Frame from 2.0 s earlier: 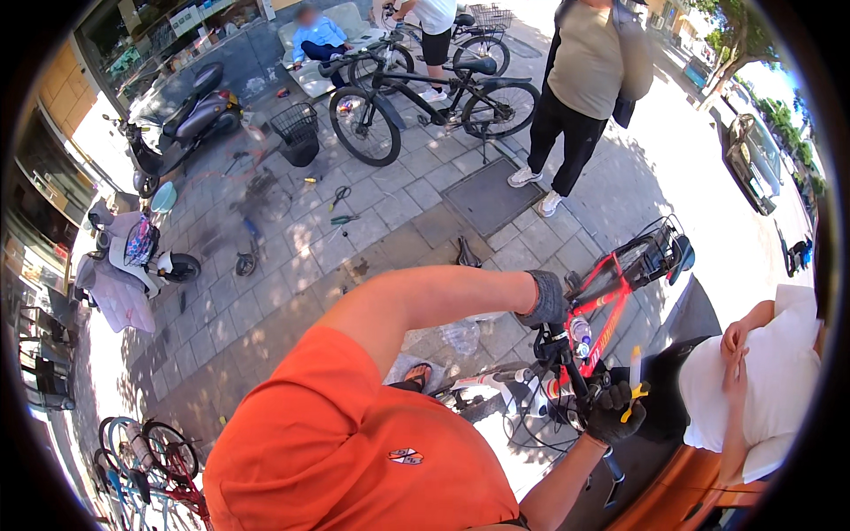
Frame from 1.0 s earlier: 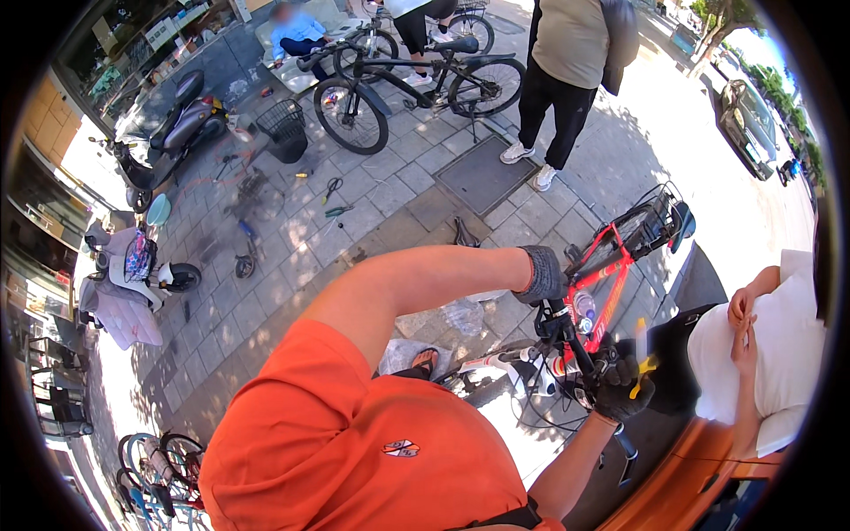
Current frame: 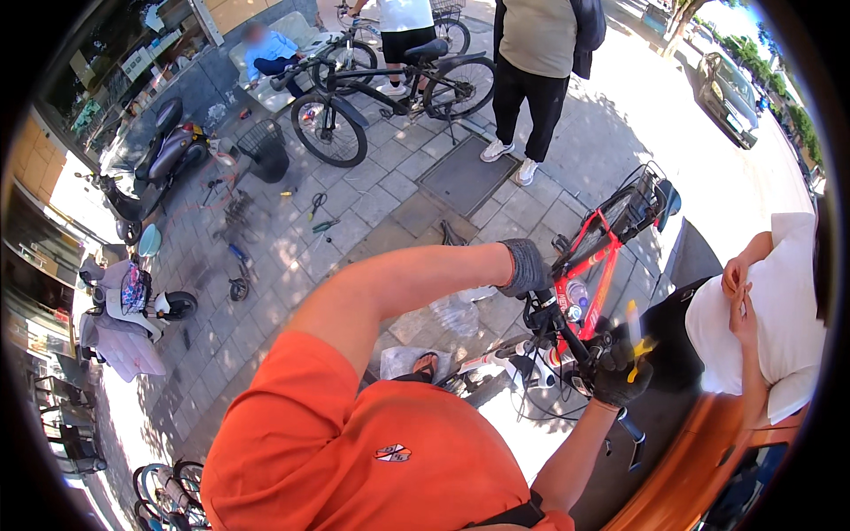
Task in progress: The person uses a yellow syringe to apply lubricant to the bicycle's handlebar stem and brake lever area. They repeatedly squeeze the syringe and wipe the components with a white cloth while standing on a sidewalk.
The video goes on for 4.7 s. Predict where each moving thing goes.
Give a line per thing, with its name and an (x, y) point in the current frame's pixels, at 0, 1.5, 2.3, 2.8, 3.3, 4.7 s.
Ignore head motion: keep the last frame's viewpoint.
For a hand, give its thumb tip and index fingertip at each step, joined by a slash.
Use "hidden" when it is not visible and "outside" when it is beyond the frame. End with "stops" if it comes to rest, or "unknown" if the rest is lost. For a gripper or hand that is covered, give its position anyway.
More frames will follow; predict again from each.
yellow syringe: (636, 337) (637, 339) (631, 357) (612, 379) (607, 391) (593, 364)
red Merida bicycle: (576, 307) (575, 308) (570, 304) (576, 324) (576, 325) (573, 317)
left hand: (518, 292)/(536, 284) (521, 291)/(535, 287) (530, 294)/(536, 292) (514, 295)/(538, 284) (517, 306)/(544, 281) (520, 307)/(535, 303)
right hand: (646, 362)/(648, 337) (649, 362)/(650, 340) (642, 392)/(645, 362) (623, 417)/(629, 388) (619, 430)/(627, 401) (611, 406)/(618, 375)

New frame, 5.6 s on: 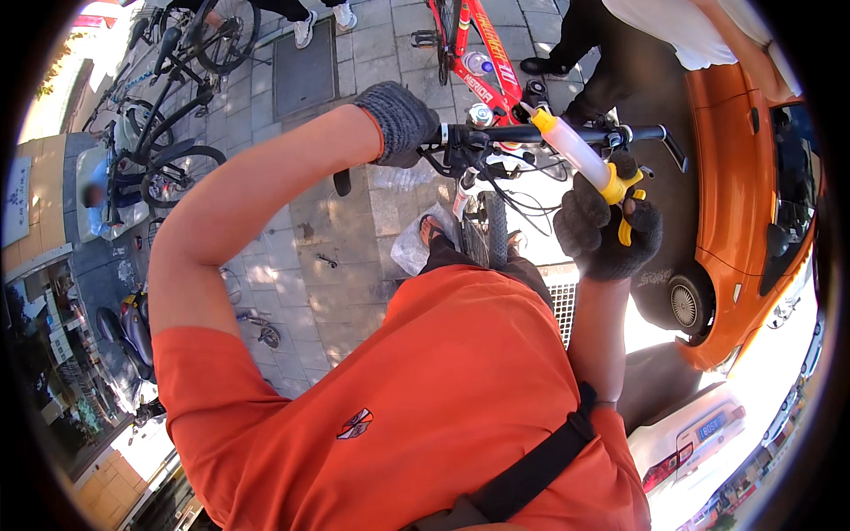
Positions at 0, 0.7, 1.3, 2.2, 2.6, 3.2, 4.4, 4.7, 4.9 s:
yellow syringe: (584, 159) (626, 189) (623, 241) (624, 292) (631, 302) (630, 297) (639, 306) (638, 312) (637, 315)
red Merida bicycle: (494, 100) (514, 105) (516, 106) (546, 114) (540, 106) (540, 103) (571, 118) stops
left hand: (405, 158)/(408, 133) (448, 180)/(469, 197) (485, 211)/(475, 215) (514, 224)/(514, 235) (500, 213)/(497, 214) (503, 212)/(502, 211) (550, 227)/(563, 243) stops
right hand: (640, 206)/(626, 165) (666, 233)/(658, 197) (649, 299)/(650, 262) (636, 344)/(644, 314) (639, 357)/(649, 319) (638, 346)/(652, 314) (647, 356)/(656, 329) (644, 358)/(654, 334) (642, 362)/(653, 337)

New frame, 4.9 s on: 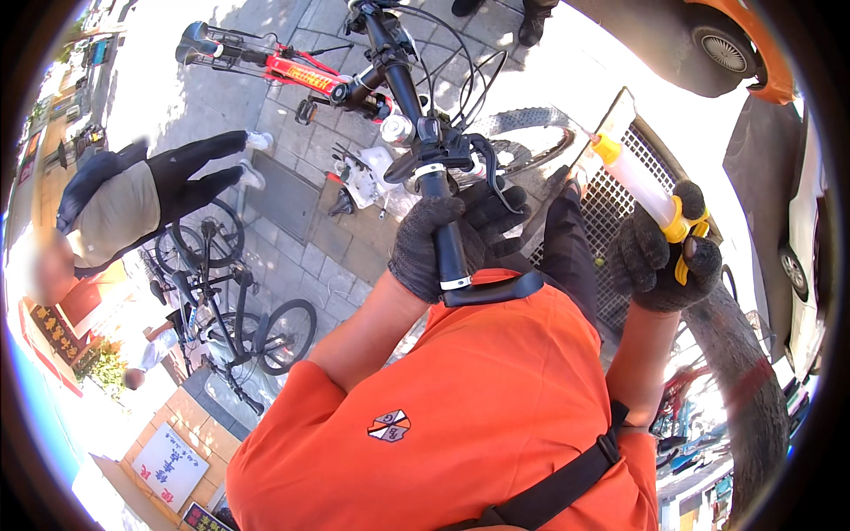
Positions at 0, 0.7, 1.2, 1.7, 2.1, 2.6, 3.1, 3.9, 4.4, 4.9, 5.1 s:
yellow syringe: (644, 189) (594, 171) (577, 145) (559, 151) (557, 158) (566, 142) (568, 139) (566, 145) (581, 136) (532, 169) (537, 180)
red Merida bicycle: (359, 96) (348, 127) (337, 133) (325, 145) (338, 132) (338, 130) (323, 150) (325, 147) (334, 135) (345, 134) (355, 121)
left hand: (452, 195)/(497, 185) (506, 173)/(511, 183) (497, 148)/(515, 154) (496, 154)/(516, 162) (518, 143)/(534, 153) (516, 140)/(539, 147) (486, 158)/(513, 159) (487, 152)/(503, 158) (503, 151)/(522, 155) (493, 171)/(517, 178) (486, 180)/(504, 188)
right hand: (697, 246)/(688, 202) (658, 224)/(621, 167) (641, 208)/(603, 141) (627, 207)/(584, 151) (628, 206)/(574, 155) (636, 194)/(589, 145) (653, 197)/(570, 162) (634, 209)/(597, 157) (641, 195)/(602, 135) (617, 238)/(584, 177) (618, 242)/(588, 183)

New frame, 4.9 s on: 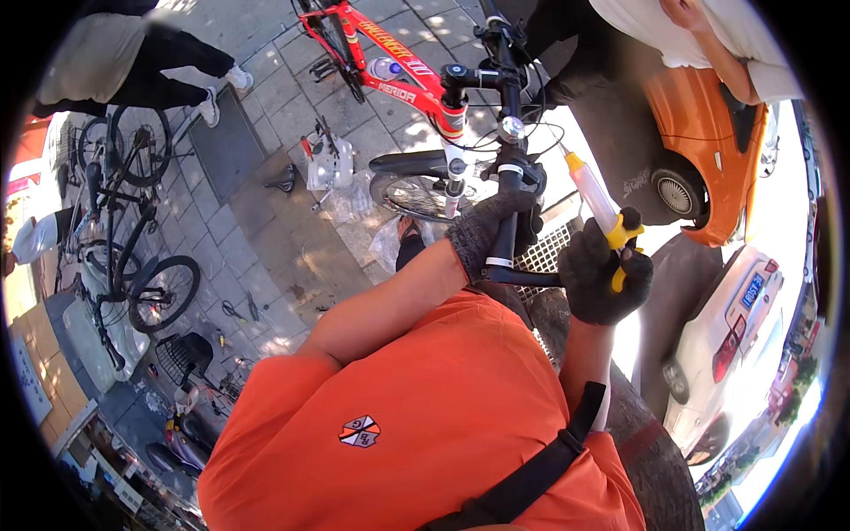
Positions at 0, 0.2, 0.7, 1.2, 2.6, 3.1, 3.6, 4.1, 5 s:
yellow syringe: (599, 202) (602, 208) (615, 228) (608, 222) (609, 236) (597, 230) (508, 230) (484, 201) (492, 183)
red Merida bicycle: (425, 101) (448, 98) (470, 88) (490, 83) (480, 90) (436, 117) (396, 121) (382, 119) (379, 114)
left hand: (528, 197)/(537, 212) (520, 202)/(524, 215) (513, 209)/(522, 216) (515, 211)/(517, 226) (501, 215)/(495, 227) (371, 222)/(353, 192) (306, 179)/(318, 138) (310, 166)/(323, 129) (306, 176)/(305, 122)
right hand: (635, 258)/(630, 217) (635, 260)/(633, 221) (642, 266)/(637, 237) (636, 257)/(629, 237) (633, 269)/(629, 247) (629, 267)/(620, 237) (560, 271)/(541, 234) (550, 243)/(513, 195) (561, 215)/(522, 169)

